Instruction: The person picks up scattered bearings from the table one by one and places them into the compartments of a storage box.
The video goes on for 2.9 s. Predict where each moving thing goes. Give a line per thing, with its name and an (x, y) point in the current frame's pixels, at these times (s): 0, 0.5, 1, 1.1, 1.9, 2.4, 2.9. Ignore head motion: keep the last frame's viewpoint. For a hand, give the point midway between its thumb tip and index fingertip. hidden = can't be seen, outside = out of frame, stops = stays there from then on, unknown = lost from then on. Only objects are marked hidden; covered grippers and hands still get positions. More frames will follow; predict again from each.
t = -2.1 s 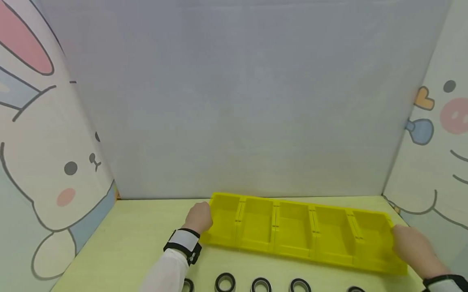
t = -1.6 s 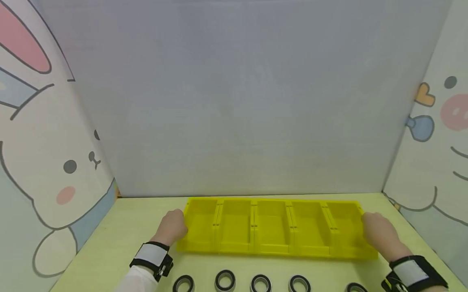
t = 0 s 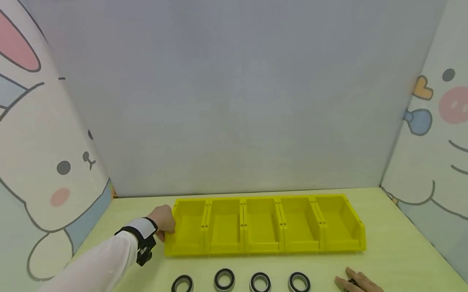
black and silver bearing: (353, 284) (353, 273) (352, 262) (349, 239) (327, 214) (327, 220) (330, 225)
right hand: (315, 278) (327, 287) (325, 254) (323, 234) (307, 211) (309, 214) (306, 205)

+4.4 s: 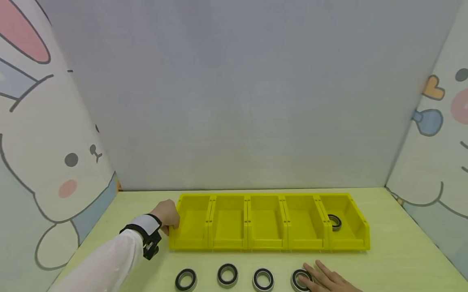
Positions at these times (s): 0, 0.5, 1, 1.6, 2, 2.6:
black and silver bearing: (302, 281) (302, 281) (300, 282) (298, 283) (302, 279) (302, 214)
right hand: (291, 277) (288, 275) (283, 274) (279, 272) (283, 269) (286, 211)

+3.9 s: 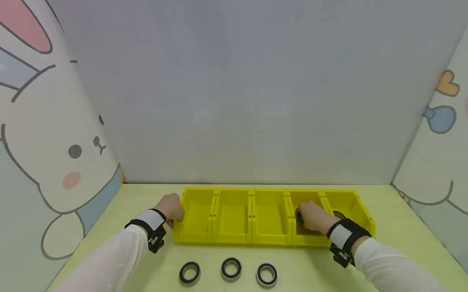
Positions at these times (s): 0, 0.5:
right hand: (289, 210) (269, 185)

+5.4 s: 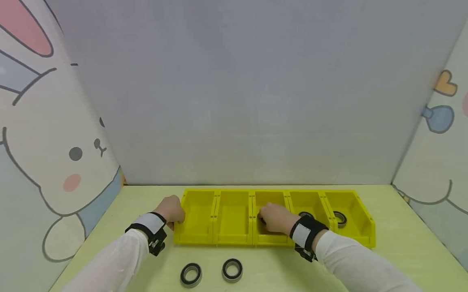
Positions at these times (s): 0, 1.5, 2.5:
right hand: (255, 215) (213, 276) (221, 266)

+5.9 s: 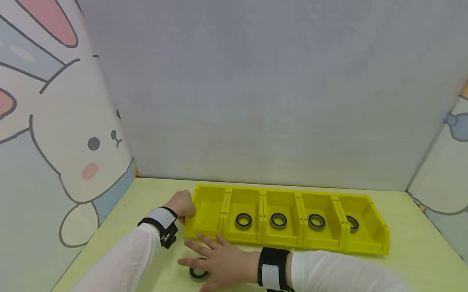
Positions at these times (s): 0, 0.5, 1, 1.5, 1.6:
right hand: (189, 261) (187, 274) (192, 265) (196, 259) (198, 257)

